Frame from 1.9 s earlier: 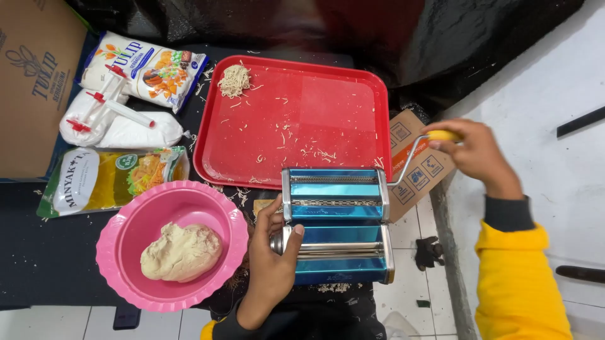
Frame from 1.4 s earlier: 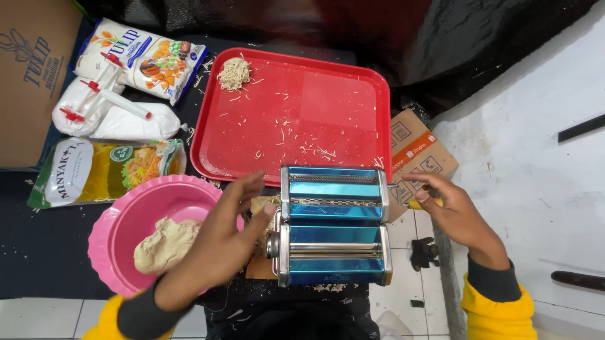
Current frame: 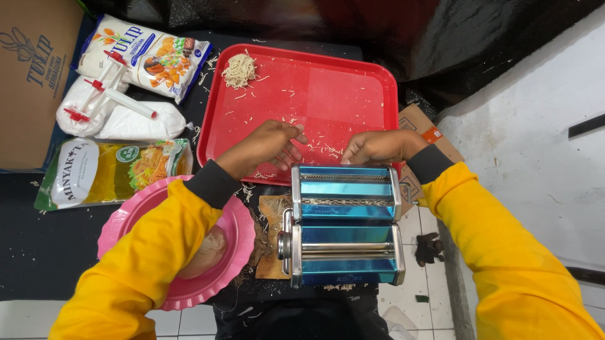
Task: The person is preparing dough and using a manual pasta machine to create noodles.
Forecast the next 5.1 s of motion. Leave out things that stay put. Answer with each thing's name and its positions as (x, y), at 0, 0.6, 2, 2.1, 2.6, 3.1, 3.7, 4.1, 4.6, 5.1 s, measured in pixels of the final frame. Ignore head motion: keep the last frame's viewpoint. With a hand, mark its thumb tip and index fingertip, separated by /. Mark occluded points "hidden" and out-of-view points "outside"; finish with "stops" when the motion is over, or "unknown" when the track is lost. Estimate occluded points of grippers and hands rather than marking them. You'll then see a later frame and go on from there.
bundle of noodles: hidden hidden (321, 116) (319, 122) (307, 127) (268, 70) (268, 78) stops
large lump of dough: (205, 251) (205, 251) (205, 251) (205, 251) (205, 251) (205, 251) (205, 251) (205, 251) (205, 251) (192, 252)
left hand: (300, 128)/(306, 141) (291, 177)/(295, 163) (312, 125)/(317, 100) (303, 131)/(312, 101) (272, 156)/(264, 125) (271, 155)/(264, 124) (220, 120)/(205, 105) (203, 126)/(200, 123) (341, 221)/(348, 215) (202, 271)/(175, 245)
right hand: (337, 168)/(340, 182) (345, 145)/(348, 160) (324, 91)/(322, 97) (327, 103)/(325, 103) (309, 142)/(300, 118) (270, 82)/(261, 58) (377, 147)/(397, 128) (382, 155)/(390, 154) (352, 224)/(342, 196) (307, 290)/(304, 264)

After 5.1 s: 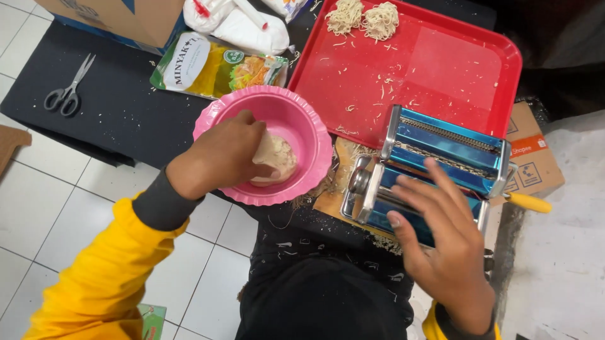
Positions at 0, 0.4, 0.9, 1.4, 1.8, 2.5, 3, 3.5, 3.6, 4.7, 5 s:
large lump of dough: (271, 159) (270, 156) (259, 149) (259, 143) (268, 147) (261, 152) (248, 149) (250, 156) (252, 158) (275, 151) (271, 152)
small piece of dough: hidden hidden hidden hidden hidden hidden hidden hidden (264, 128) (276, 180) (315, 141)
left hand: (275, 179)/(258, 147) (257, 181)/(250, 140) (256, 181)/(245, 153) (237, 181)/(235, 131) (243, 173)/(235, 136) (256, 163)/(244, 148) (255, 169)/(250, 126) (255, 163)/(241, 151) (257, 165)/(244, 156) (270, 153)/(247, 145) (269, 169)/(251, 138)
right hand: (391, 215)/(395, 191) (290, 193)/(290, 160) (258, 156)/(269, 114) (241, 168)/(233, 136) (250, 161)/(241, 142) (260, 134)/(265, 122) (249, 163)/(256, 133) (257, 147)/(266, 128) (256, 140)/(268, 123) (258, 190)/(268, 173) (299, 142)/(304, 133)

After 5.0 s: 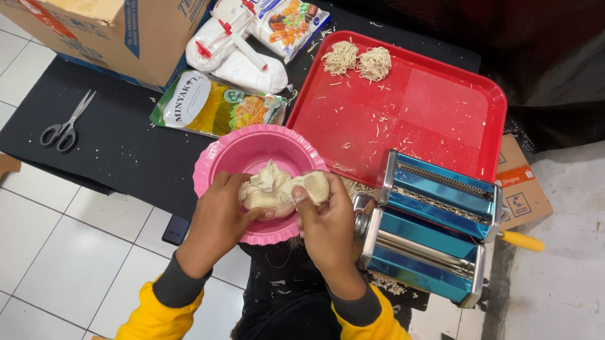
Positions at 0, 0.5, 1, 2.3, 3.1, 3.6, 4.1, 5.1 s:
small piece of dough: (313, 187) (281, 155) (270, 169) (325, 214) (437, 251) (457, 270) (471, 280) (476, 292)
left hand: (267, 210)/(249, 179) (281, 198)/(262, 174) (274, 202)/(260, 185) (273, 184)/(278, 166) (437, 258)/(424, 251) (453, 277)/(434, 251) (470, 312)/(458, 278) (479, 323)/(477, 274)
right hand: (298, 190)/(303, 178) (278, 170)/(279, 140) (260, 186)/(273, 164) (319, 211)/(316, 197) (453, 258)/(436, 238) (504, 235)/(448, 252) (498, 240)/(473, 272) (520, 243)/(489, 284)

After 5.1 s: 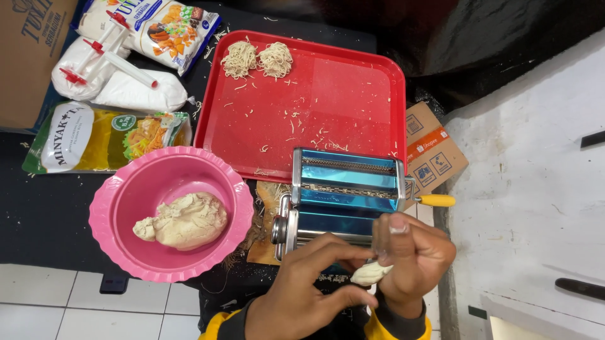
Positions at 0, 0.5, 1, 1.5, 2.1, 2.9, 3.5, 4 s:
small piece of dough: (371, 274) (370, 264) (373, 270) hidden hidden (340, 243) (347, 241) (353, 243)
left hand: (377, 302)/(372, 255) (376, 300)/(371, 255) (389, 303)/(367, 255) (355, 226)/(343, 244) (348, 235)/(338, 250) (342, 241)/(330, 249) (339, 246)/(342, 242) (340, 219)/(328, 242)
right hand: (395, 218)/(383, 261) (386, 211)/(379, 251) (400, 212)/(383, 255) (371, 209)/(364, 246) (364, 216)/(368, 234) (380, 213)/(357, 223) (385, 204)/(364, 220) (370, 216)/(364, 245)

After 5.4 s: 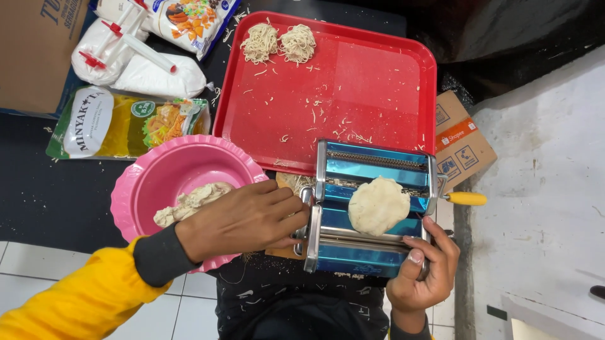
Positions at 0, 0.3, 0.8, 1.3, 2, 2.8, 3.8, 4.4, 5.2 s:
crank with yellow handle: (463, 198) (463, 198) (463, 198) (463, 198) (463, 198) (420, 256) (427, 261) (424, 262) (533, 301)
small piece of dough: (379, 206) (379, 206) (379, 206) (379, 206) (379, 206) (368, 223) (373, 223) (392, 243) (375, 233)
left hand: (304, 238)/(292, 220) (302, 238)/(292, 213) (295, 251)/(288, 202) (301, 234)/(296, 207) (326, 216)/(307, 194) (378, 242)/(368, 211) (385, 240)/(373, 210) (390, 249)/(401, 235) (342, 205)/(306, 164)
right hand: (419, 248)/(408, 239) (418, 249)/(407, 239) (416, 250)/(406, 242) (417, 250)/(406, 241) (466, 239)/(457, 225) (435, 255)/(421, 271) (421, 255)/(423, 275) (417, 287)/(422, 275) (519, 263)/(532, 281)

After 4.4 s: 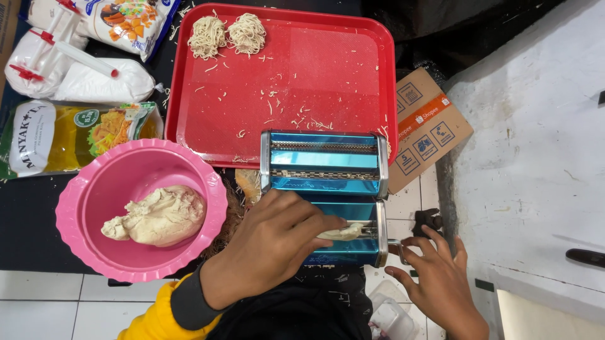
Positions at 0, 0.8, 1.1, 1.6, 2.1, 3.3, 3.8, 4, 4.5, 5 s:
crank with yellow handle: (396, 245) (491, 275) (432, 187) (472, 299) (401, 224) (466, 306) (416, 210) (415, 224) (415, 224) hidden
small piece of dough: (340, 231) (326, 223) (326, 223) (326, 223) (326, 223) hidden hidden hidden (310, 337) (307, 211)
left hand: (333, 238)/(342, 223) (279, 198)/(245, 159) (278, 195)/(259, 166) (276, 199)/(262, 175) (281, 198)/(263, 171) (238, 242)/(243, 205) (303, 264)/(298, 261) (309, 264)/(313, 266) outside/(313, 321) (271, 216)/(260, 215)
right hand: (389, 270)/(395, 258) (478, 238)/(492, 255) (423, 170)/(441, 179) (477, 279)/(501, 310) (396, 206)/(408, 219) (460, 307)/(480, 308) (407, 211)/(421, 186) (408, 252)/(419, 248) outside (340, 208)/(346, 203)

